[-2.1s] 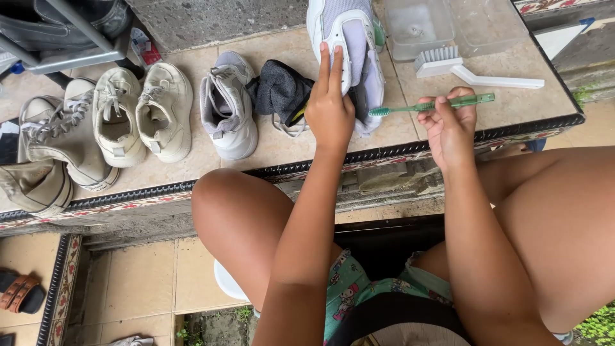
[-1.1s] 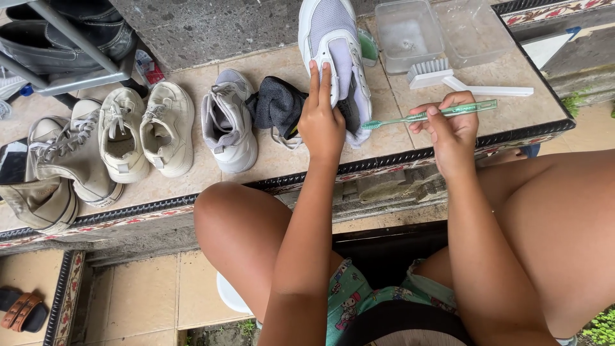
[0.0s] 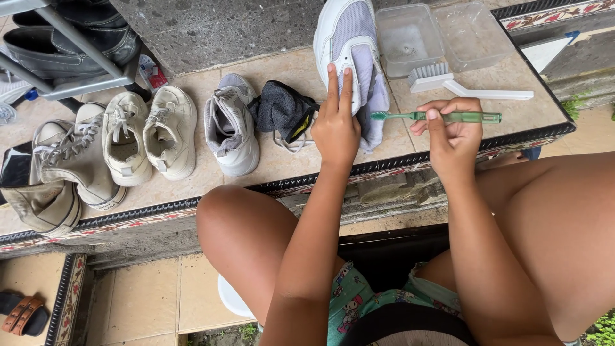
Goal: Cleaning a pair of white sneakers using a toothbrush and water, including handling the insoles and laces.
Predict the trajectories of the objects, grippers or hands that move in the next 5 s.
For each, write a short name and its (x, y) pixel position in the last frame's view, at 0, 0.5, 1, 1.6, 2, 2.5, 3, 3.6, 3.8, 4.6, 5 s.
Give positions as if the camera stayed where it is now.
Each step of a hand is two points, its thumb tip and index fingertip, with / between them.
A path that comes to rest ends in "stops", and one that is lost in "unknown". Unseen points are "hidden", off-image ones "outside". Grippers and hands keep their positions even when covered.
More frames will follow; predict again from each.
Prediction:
white and lavender sneaker without laces: (354, 69) (350, 69) (345, 69) (344, 70) (344, 69) (340, 70) (334, 70) (348, 110) (357, 107) stops
green toothbrush: (435, 116) (440, 114) (434, 115) (427, 123) (414, 128) (407, 131) (434, 118) (420, 124) (407, 126) (394, 122) (394, 122)
dark grey and yellow cloth: (284, 110) (284, 110) (284, 110) (284, 110) (284, 110) (284, 110) (284, 110) (284, 110) (277, 108) (269, 92) (351, 116)
left hand: (336, 113)/(348, 71) (334, 115)/(343, 71) (331, 107)/(335, 69) (330, 108)/(334, 70) (328, 109)/(330, 70) (325, 111)/(326, 70) (320, 108)/(318, 67) (335, 99)/(326, 91) (313, 92)/(315, 89) (238, 89)/(227, 78) (351, 111)/(353, 104)
right hand: (431, 110)/(445, 111) (442, 108)/(455, 111) (445, 108)/(453, 109) (435, 112)/(446, 112) (422, 117)/(433, 117) (413, 119)/(424, 119) (446, 109)/(456, 113) (426, 119)/(433, 123) (403, 126)/(410, 128) (382, 149)/(381, 141) (387, 147)/(383, 138)

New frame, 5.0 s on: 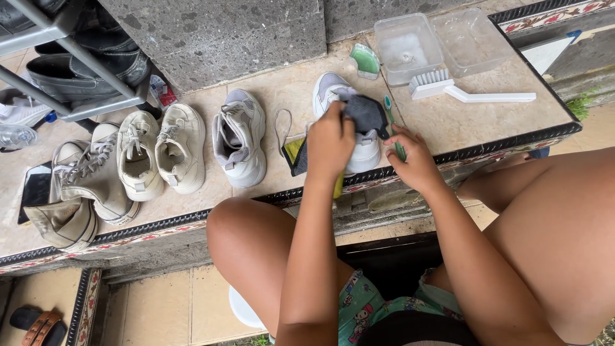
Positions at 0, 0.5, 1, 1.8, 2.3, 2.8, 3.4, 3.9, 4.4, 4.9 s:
dark grey and yellow cloth: (346, 125) (323, 144) (323, 137) (334, 138) (299, 137) (291, 135) (289, 131) (288, 130) (290, 134) (300, 135)
left hand: (349, 119)/(351, 112) (375, 129)/(365, 126) (349, 105)/(350, 111) (356, 109)/(350, 105) (314, 122)/(282, 105) (365, 173)/(328, 130) (359, 165)/(351, 162) (326, 148)/(322, 149) (311, 130)/(312, 136) (280, 108)/(270, 109)
right hand: (388, 152)/(384, 144) (389, 153)/(385, 145) (389, 153)/(388, 148) (389, 153)/(389, 148) (400, 146)/(396, 143) (393, 151)/(402, 138) (394, 145)/(398, 145) stops

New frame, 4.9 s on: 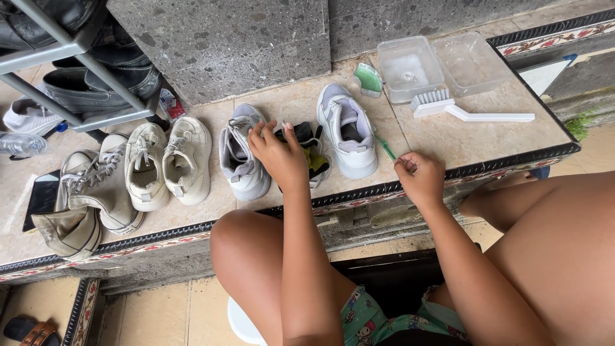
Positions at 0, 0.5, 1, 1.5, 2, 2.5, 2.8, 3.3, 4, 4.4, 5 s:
white and lavender sneaker without laces: (348, 131) (348, 131) (340, 134) (335, 135) (316, 138) (313, 138) (310, 138) (307, 138) stops
green toothbrush: (387, 148) (395, 155) (407, 133) (400, 130) (381, 97) (381, 98) (382, 90) (387, 97) (385, 101) stops
dark grey and yellow cloth: (304, 151) (293, 159) (286, 158) stops
left hand: (285, 125)/(276, 126) (308, 137)/(300, 119) (325, 149)/(340, 131) (331, 147)/(338, 130) (333, 146)/(338, 132) (333, 144)/(338, 131) stops
right hand: (396, 163)/(398, 162) (398, 162)/(403, 161) (415, 151)/(417, 148) (411, 147)/(409, 141) (392, 108)/(387, 107) (390, 110)/(385, 110) (393, 106)/(391, 101) (396, 110)/(395, 108) (395, 114)/(393, 113) (393, 110)/(392, 110) (392, 108)/(393, 109)

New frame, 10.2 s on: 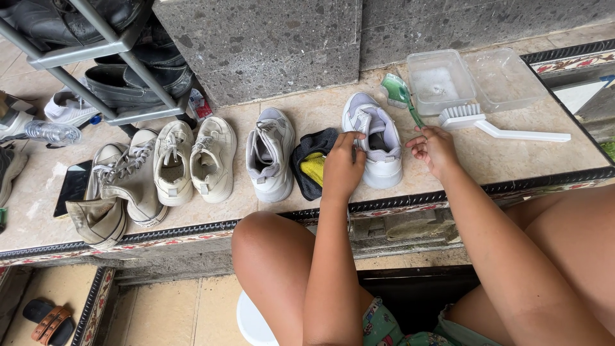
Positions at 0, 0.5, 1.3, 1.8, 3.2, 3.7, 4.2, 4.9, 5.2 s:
green toothbrush: (412, 111) (415, 98) (410, 111) (412, 111) (415, 105) (412, 113) stops

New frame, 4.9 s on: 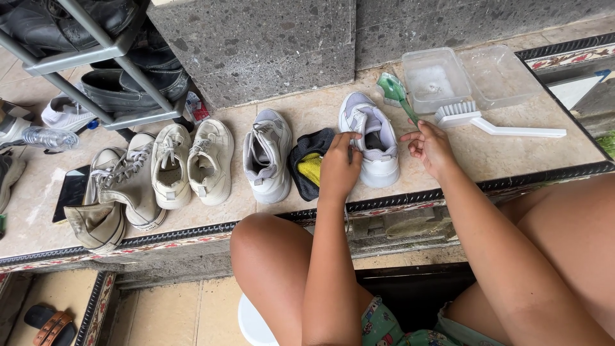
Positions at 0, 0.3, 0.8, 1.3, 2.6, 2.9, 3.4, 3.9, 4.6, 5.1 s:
left hand: (355, 153)/(361, 140) (355, 153)/(361, 140) (355, 153)/(360, 140) (355, 153)/(361, 140) (344, 140)/(354, 132) (337, 131)/(347, 123) (340, 131)/(350, 125) (341, 133)/(353, 128) stops
right hand: (420, 121)/(409, 120) (422, 122)/(411, 121) (424, 124)/(412, 122) (425, 124)/(414, 122) (424, 132)/(414, 127) (424, 137)/(414, 134) (420, 136)/(411, 133) (421, 136)/(411, 133) (420, 139)/(412, 132) (421, 141)/(417, 133)

